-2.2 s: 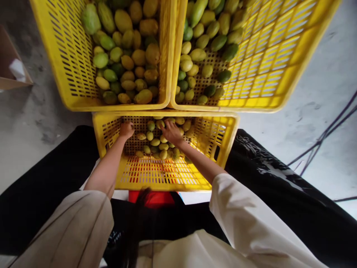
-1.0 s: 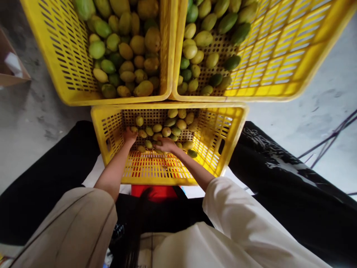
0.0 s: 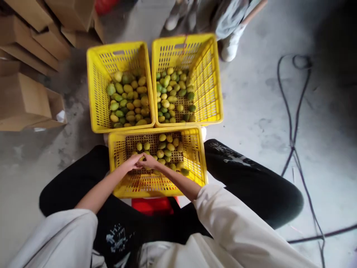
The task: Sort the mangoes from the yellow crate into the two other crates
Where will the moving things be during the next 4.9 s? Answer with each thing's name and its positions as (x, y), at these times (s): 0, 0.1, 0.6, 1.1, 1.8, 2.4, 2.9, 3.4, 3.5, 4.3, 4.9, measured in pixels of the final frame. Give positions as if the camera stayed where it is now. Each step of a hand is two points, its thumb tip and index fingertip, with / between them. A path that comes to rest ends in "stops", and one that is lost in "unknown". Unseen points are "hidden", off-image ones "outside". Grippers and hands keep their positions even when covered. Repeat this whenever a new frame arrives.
yellow mango: hidden hidden (136, 150) (143, 139) (147, 137) (141, 131) (137, 127) (138, 131) (137, 128) (139, 130) (140, 133)
green mango: hidden hidden (165, 143) (165, 136) (167, 133) (168, 132) (169, 129) (167, 133) (168, 133) (170, 134) (172, 130)
left hand: (146, 154)/(142, 156) (146, 151)/(140, 153) (139, 138)/(141, 144) (141, 132)/(143, 131) (150, 128)/(147, 129) (141, 118)/(140, 124) (134, 117)/(136, 118) (141, 117)/(141, 123) (136, 116)/(140, 120) (142, 113)/(138, 122) (148, 119)/(140, 125)
right hand: (136, 163)/(138, 159) (136, 162)/(138, 157) (156, 136)/(155, 135) (161, 128)/(159, 127) (166, 124)/(160, 126) (164, 122)/(163, 124) (167, 117)/(164, 124) (163, 125)/(161, 121) (164, 125)/(159, 124) (163, 123)/(166, 125) (169, 121)/(168, 123)

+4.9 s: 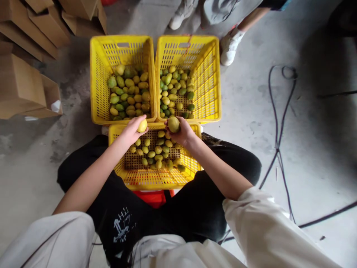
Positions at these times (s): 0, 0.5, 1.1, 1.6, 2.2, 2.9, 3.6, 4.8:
left hand: (151, 112)/(142, 117) (150, 110)/(146, 118) (147, 109)/(146, 118) (143, 111)/(147, 117) (144, 114)/(144, 118) (147, 119)/(143, 121) (150, 120)/(145, 121) (145, 109)/(145, 117)

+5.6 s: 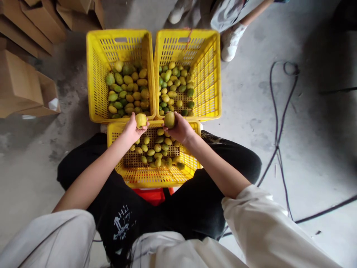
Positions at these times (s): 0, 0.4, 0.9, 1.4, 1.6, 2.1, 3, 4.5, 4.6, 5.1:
yellow mango: (141, 120) (145, 119) (143, 123) (146, 122) (146, 122) (145, 125) (144, 125) (143, 128) (143, 128) (142, 123)
green mango: (170, 120) (172, 122) (168, 124) (170, 123) (168, 124) (167, 126) (169, 125) (171, 124) (172, 124) (168, 123)
left hand: (136, 109)/(142, 112) (145, 109)/(142, 112) (146, 113)/(141, 114) (146, 112)/(147, 113) (151, 110)/(146, 112) (155, 113)/(148, 117) (153, 113)/(145, 116) (148, 119)/(143, 121) (144, 117)/(143, 120) (141, 114)/(140, 116)
right hand: (169, 110)/(167, 112) (169, 110)/(170, 111) (162, 116)/(166, 113) (165, 115)/(165, 111) (162, 114)/(163, 112) (157, 116)/(161, 114) (161, 114)/(166, 116) (164, 111)/(167, 116) stops

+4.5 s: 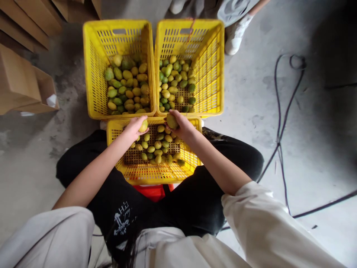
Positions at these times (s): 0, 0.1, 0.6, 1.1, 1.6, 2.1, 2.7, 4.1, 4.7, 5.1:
left hand: (147, 115)/(143, 117) (144, 113)/(143, 116) (141, 110)/(139, 113) (146, 111)/(141, 113) (149, 111)/(143, 113) (152, 109)/(146, 114) (156, 118)/(148, 117) (149, 109)/(145, 110) (146, 110)/(150, 111) (151, 105)/(150, 108)
right hand: (164, 107)/(167, 113) (165, 107)/(166, 112) (164, 108)/(164, 111) (167, 98)/(164, 111) (161, 107)/(164, 107) (159, 109)/(163, 114) (161, 110)/(163, 113) (163, 108)/(164, 111) stops

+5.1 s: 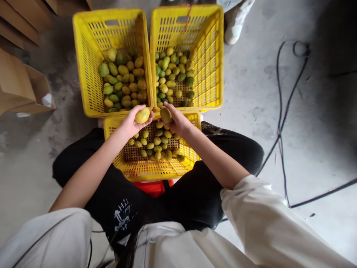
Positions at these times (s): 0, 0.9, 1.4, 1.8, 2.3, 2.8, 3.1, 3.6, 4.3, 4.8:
left hand: (147, 101)/(147, 104) (151, 108)/(143, 109) (148, 103)/(143, 109) (142, 104)/(141, 108) (147, 106)/(140, 108) (142, 100)/(140, 108) (138, 102)/(135, 107) (142, 105)/(136, 108) (139, 104)/(138, 108) (143, 101)/(140, 108)
right hand: (158, 102)/(161, 106) (161, 99)/(160, 104) (162, 99)/(159, 104) (162, 100)/(158, 104) (160, 98)/(155, 103) (159, 96)/(157, 104) (160, 94)/(158, 106) (155, 107)/(161, 106) (153, 111)/(161, 107) (154, 105)/(160, 109)

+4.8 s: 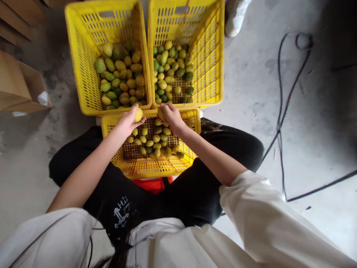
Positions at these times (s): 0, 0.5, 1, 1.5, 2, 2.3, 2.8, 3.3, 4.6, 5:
left hand: (141, 97)/(138, 105) (146, 98)/(140, 107) (146, 105)/(138, 107) (146, 106)/(138, 109) (145, 104)/(138, 108) (138, 102)/(138, 108) (144, 102)/(139, 110) (140, 98)/(139, 109) (144, 104)/(140, 108) (146, 98)/(142, 106)

